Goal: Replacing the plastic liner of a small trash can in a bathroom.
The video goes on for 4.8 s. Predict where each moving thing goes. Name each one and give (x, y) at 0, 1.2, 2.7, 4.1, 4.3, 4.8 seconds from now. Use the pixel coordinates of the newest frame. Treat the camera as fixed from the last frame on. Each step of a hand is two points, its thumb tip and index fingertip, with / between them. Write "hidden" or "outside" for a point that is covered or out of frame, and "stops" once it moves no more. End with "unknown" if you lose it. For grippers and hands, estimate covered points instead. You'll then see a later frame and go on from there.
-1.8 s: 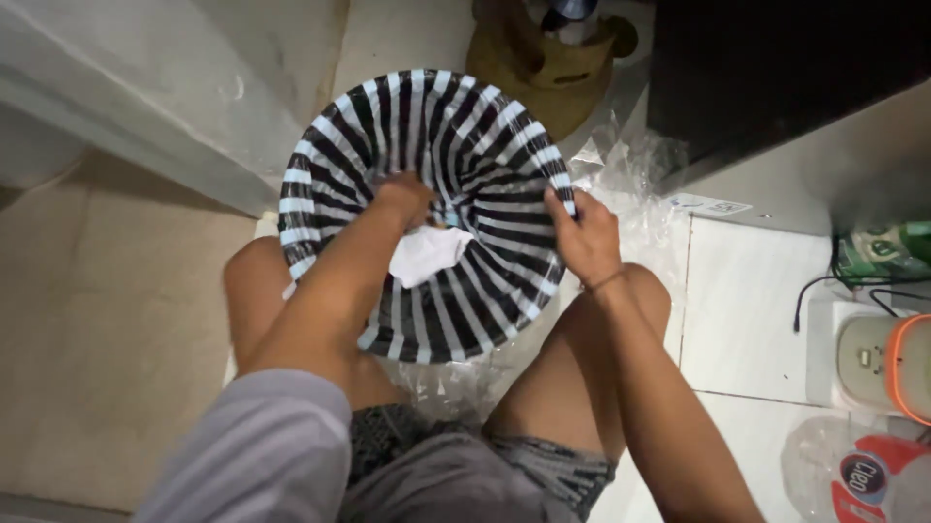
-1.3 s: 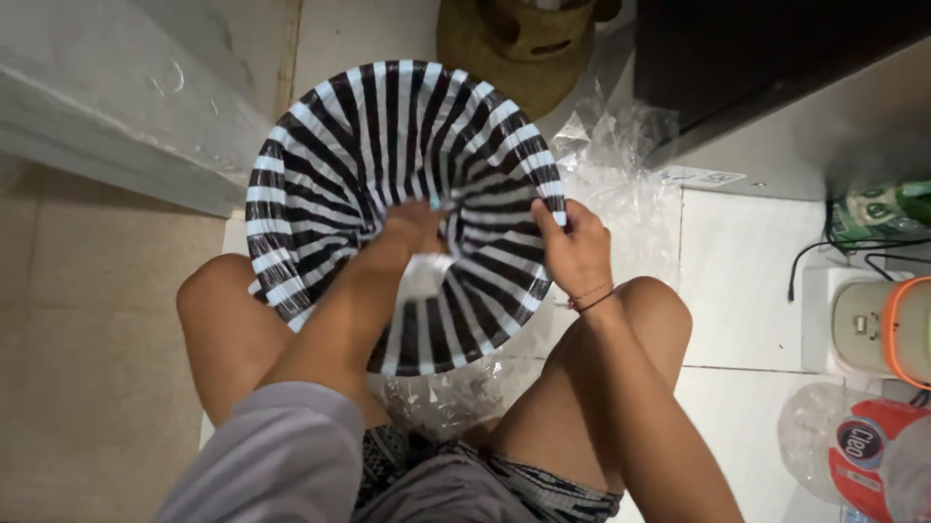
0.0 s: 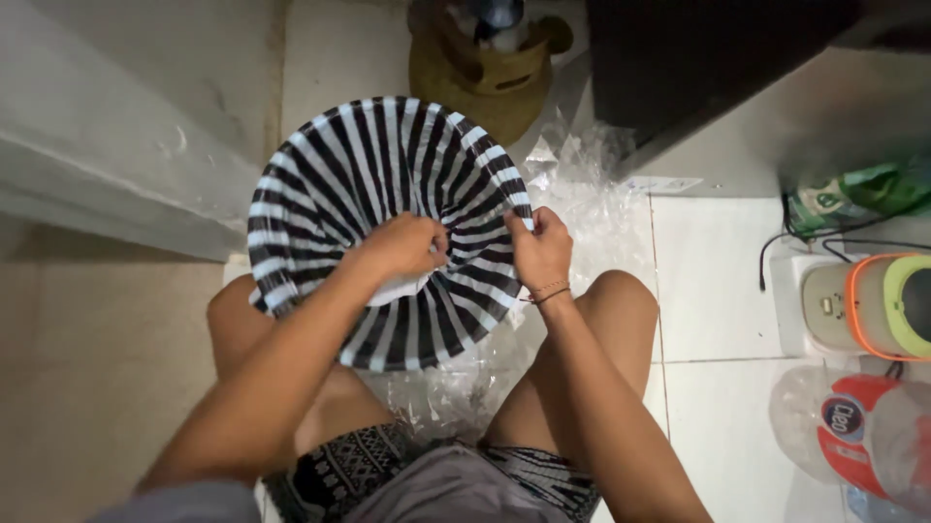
trash can with striped liner: (390, 232) (365, 190) (361, 171) stops
clear plastic sheet: (586, 196) (547, 253) (557, 254) (500, 311) (506, 306) (517, 294)
printed paper receipt: hidden (488, 327) (488, 327) (444, 208) (471, 213) (416, 240)
left hand: (440, 260)/(440, 249) (346, 298)/(326, 287) (450, 356)/(445, 336) (455, 218)/(463, 208) (490, 277)/(481, 227) (404, 252)/(436, 252)
right hand: (511, 214)/(528, 236) (611, 161)/(596, 175) (529, 239)/(534, 233) (554, 324)/(537, 325) (557, 315)/(546, 305) (536, 357)/(522, 341)

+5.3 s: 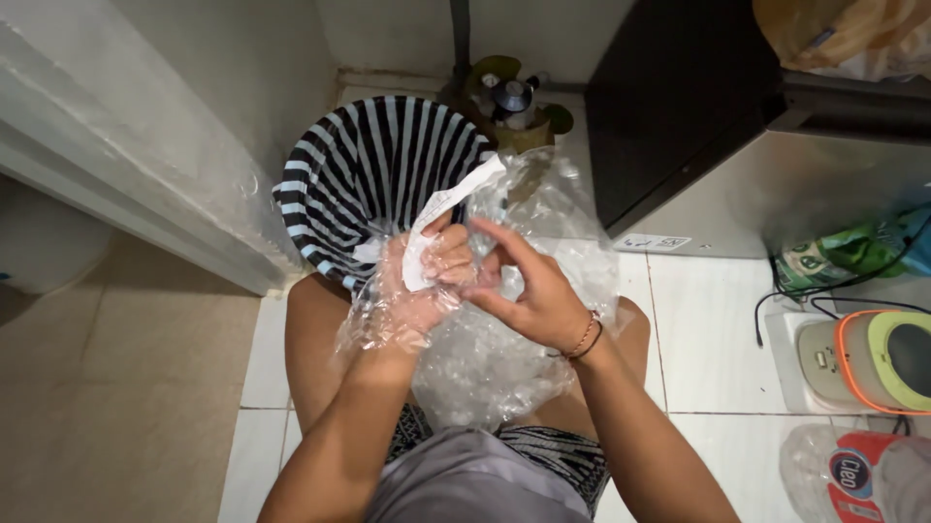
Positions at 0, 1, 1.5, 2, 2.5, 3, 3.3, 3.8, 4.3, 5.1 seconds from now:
clear plastic sheet: (495, 305) (495, 326) (491, 336) (529, 324) (550, 314) (524, 320) (640, 286) (588, 202) (459, 168) (418, 206)
printed paper receipt: (439, 215) (434, 201) (414, 216) (373, 151) (367, 194) (362, 237) stops
left hand: (414, 233)/(426, 235) (407, 211)/(400, 220) (385, 214)/(378, 222) (346, 152)/(356, 140) (454, 230)/(454, 209) (481, 247)/(494, 243) (395, 238)/(403, 230) (566, 313)/(568, 286) (337, 242)/(330, 100) (317, 168)/(267, 81)
right hand: (465, 303)/(478, 215) (498, 320)/(519, 337) (522, 346)/(544, 362) (638, 326)/(628, 345) (646, 323)/(667, 293) (624, 304)/(628, 304) (761, 250)/(774, 262) (676, 119)/(684, 122) (620, 100)/(667, 112) (581, 165)/(602, 151)

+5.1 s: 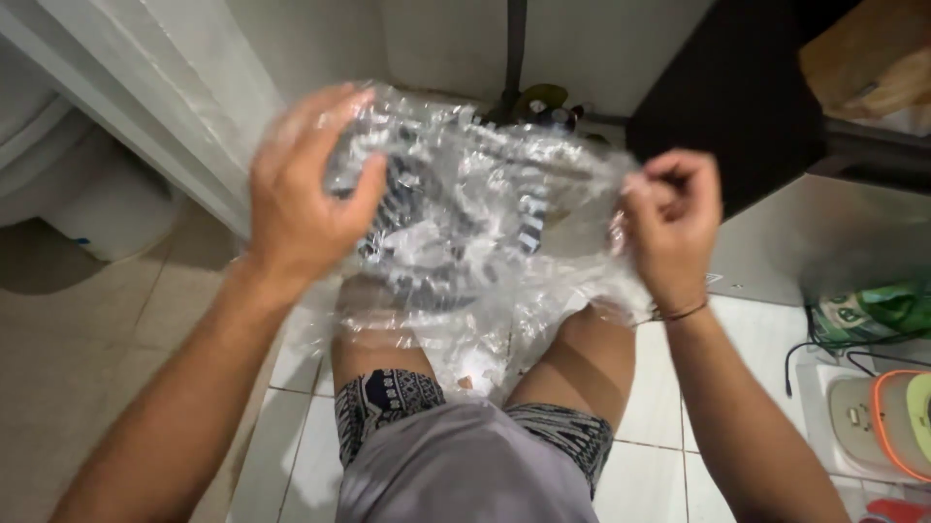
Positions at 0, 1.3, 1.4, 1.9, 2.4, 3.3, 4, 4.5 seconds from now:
clear plastic sheet: (473, 211) (451, 229) (448, 235) (481, 225) (440, 242) (449, 220) (441, 237) (435, 239)
left hand: (383, 167)/(352, 83) (361, 288)/(378, 200) (373, 288)/(386, 212) (401, 239)/(430, 173) (393, 241)/(413, 203) (391, 197)/(375, 152) (365, 303)/(362, 269) (363, 324)/(355, 290)
right hand: (634, 183)/(657, 171) (585, 197)/(573, 200) (576, 199)/(571, 195) (623, 189)/(617, 190) (525, 233)/(522, 203) (504, 182)/(503, 186) (526, 279)/(529, 271) (509, 315)/(523, 303)

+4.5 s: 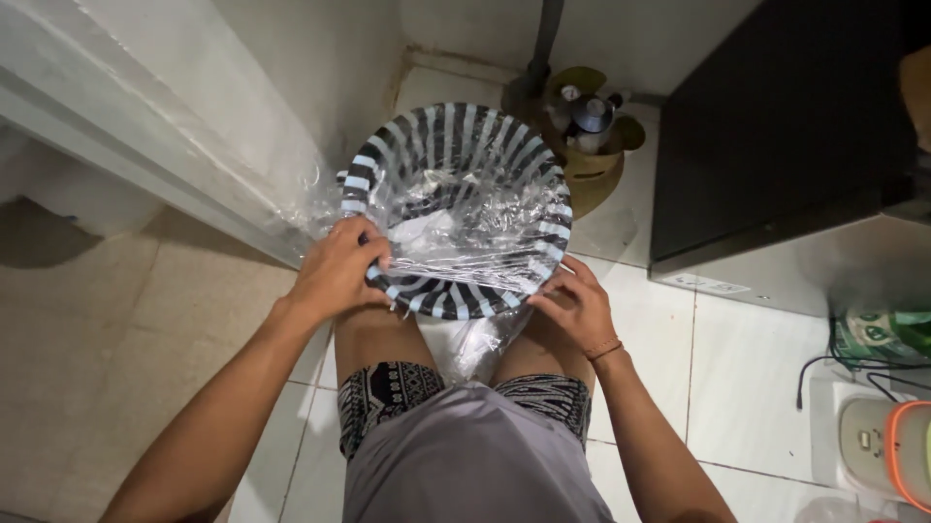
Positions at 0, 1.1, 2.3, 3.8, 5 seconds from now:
trash can with striped liner: (457, 211) (457, 211) (457, 211) (478, 219) (475, 214)
clear plastic sheet: (463, 218) (447, 226) (478, 228) (486, 241) (482, 242)
left hand: (385, 300)/(378, 265) (358, 268)/(353, 269) (492, 135)/(492, 66) (415, 126)/(404, 130) (446, 295)/(423, 284)
right hand: (533, 302)/(549, 290) (511, 299)/(508, 301) (587, 196)/(576, 203) (576, 253)/(582, 252) (491, 316)/(492, 317)

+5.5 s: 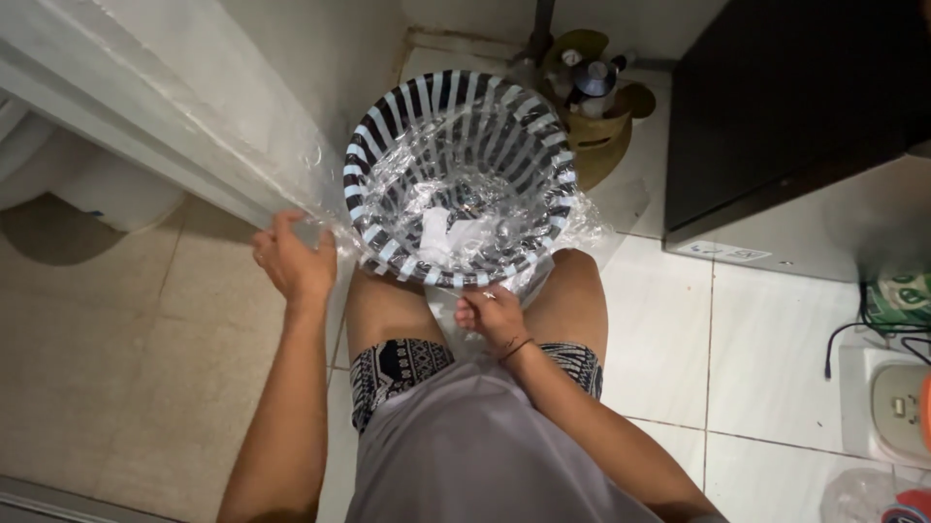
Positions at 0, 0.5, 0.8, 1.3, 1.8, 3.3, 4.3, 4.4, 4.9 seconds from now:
clear plastic sheet: (458, 196) (451, 197) (453, 210) (448, 194) (461, 197) (460, 182) (469, 194) (468, 197) (471, 215)
left hand: (323, 232)/(295, 214) (371, 191)/(317, 150) (384, 182)/(366, 167) (364, 120)/(354, 120) (365, 107)/(368, 112) (355, 250)/(330, 231) (393, 223)/(388, 210) (393, 224)/(387, 215) (407, 265)/(386, 238)
right hand: (468, 290)/(464, 297) (511, 160)/(507, 155) (492, 134)/(482, 111) (478, 81)/(484, 75) (503, 88)/(504, 90) (560, 149)/(567, 166) (591, 162)/(583, 165) (581, 170)/(582, 177) (591, 218)/(592, 225)

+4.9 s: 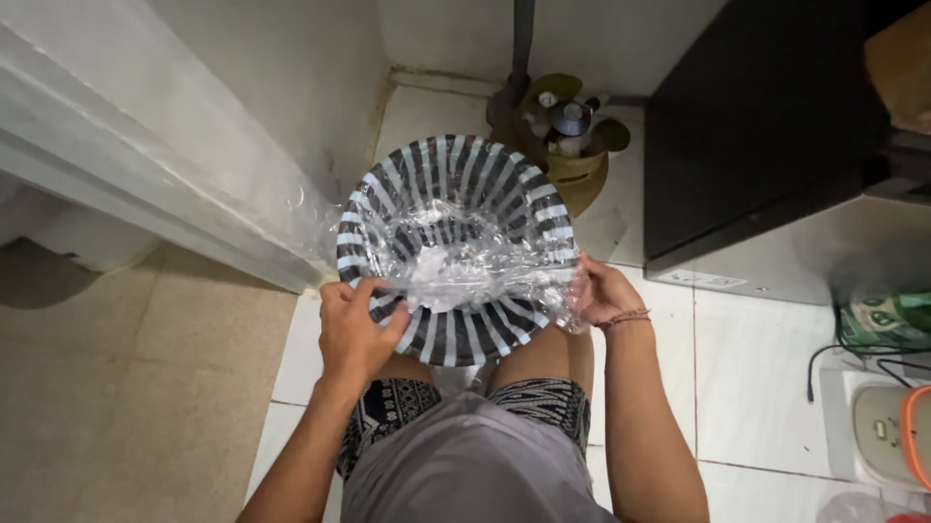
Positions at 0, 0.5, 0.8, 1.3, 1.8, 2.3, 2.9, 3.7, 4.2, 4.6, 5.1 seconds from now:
clear plastic sheet: (465, 259) (483, 253) (479, 248) (481, 242) (476, 248) (460, 248) (438, 245) (446, 254) (443, 247) (445, 233) (449, 239)
left hand: (405, 313)/(383, 286) (462, 354)/(474, 283) (477, 341)/(479, 286) (505, 317)/(494, 292) (436, 249)/(410, 228) (407, 230)/(417, 231) (325, 269)/(332, 258) (334, 199)/(349, 210) (330, 187)/(350, 195) (344, 170)/(333, 180) (401, 198)/(368, 198)
right hand: (581, 258)/(582, 264) (570, 276)/(553, 272) (563, 291)/(548, 286) (546, 297)/(523, 293) (581, 248)/(608, 232) (523, 244)/(565, 222) (525, 262)/(557, 236) (511, 204)/(513, 196) (530, 151)/(541, 161) (532, 141)/(541, 142) (528, 155)/(526, 157)

